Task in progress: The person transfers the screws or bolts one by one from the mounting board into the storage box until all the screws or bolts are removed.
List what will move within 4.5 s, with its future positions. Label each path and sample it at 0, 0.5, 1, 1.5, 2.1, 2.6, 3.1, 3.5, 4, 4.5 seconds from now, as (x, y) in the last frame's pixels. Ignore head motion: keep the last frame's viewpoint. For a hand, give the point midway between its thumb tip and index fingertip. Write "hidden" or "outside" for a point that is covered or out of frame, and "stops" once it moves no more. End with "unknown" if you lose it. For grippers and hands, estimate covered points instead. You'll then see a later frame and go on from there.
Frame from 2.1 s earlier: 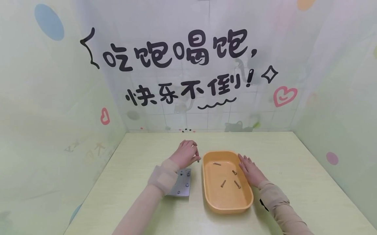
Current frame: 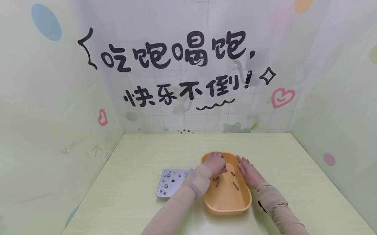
left hand: (220, 170) (213, 169) (198, 166) (182, 167) (178, 173) (174, 179) (173, 188) (173, 190) (173, 194) (172, 194)

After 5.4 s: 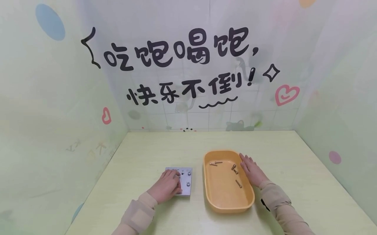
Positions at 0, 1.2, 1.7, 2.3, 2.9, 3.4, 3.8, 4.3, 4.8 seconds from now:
dark metal screw: (180, 191) (200, 160) (213, 155) (223, 161) (224, 166) (229, 170) stops
left hand: (175, 189) (194, 158) (208, 153) (218, 159) (219, 164) (220, 164) (218, 163) (206, 161) (189, 164)

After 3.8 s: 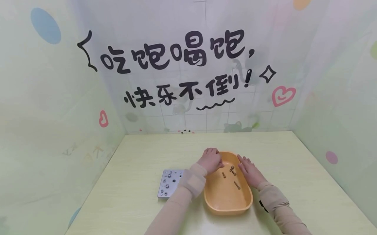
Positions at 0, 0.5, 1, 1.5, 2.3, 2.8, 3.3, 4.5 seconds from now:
left hand: (216, 165) (204, 163) (187, 166) (179, 171) (167, 179) (160, 183) (156, 188) (159, 181)

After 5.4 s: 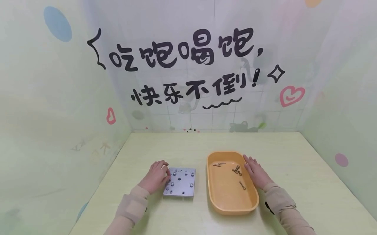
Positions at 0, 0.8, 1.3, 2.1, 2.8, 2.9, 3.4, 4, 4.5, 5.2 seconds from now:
short metal screw: (170, 176) (182, 164) (201, 156) (218, 157) (231, 165) (232, 166) (235, 175) stops
left hand: (164, 176) (177, 161) (195, 154) (213, 154) (226, 163) (226, 164) (227, 164) (218, 162) (200, 161) (179, 166)

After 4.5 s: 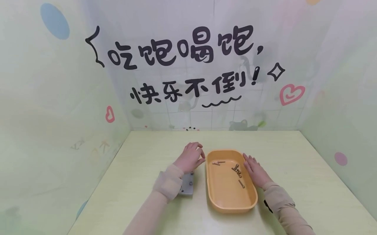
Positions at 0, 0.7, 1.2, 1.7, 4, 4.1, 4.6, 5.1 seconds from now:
small metal screw: hidden hidden hidden hidden (168, 187) (169, 185) (172, 172) (194, 161)
left hand: (199, 159) (179, 164) (170, 171) (168, 174) (164, 186) (164, 184) (166, 172) (190, 160)

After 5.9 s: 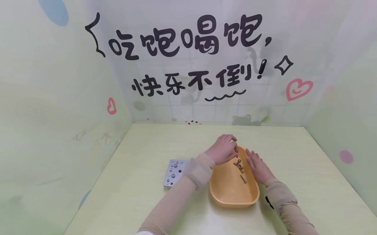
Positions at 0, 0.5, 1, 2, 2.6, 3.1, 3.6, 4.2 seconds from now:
small metal screw: (237, 156) (237, 161) (240, 174) stops
left hand: (232, 153) (231, 157) (231, 160) (228, 157) (204, 153) (191, 159) (177, 167) (167, 174)

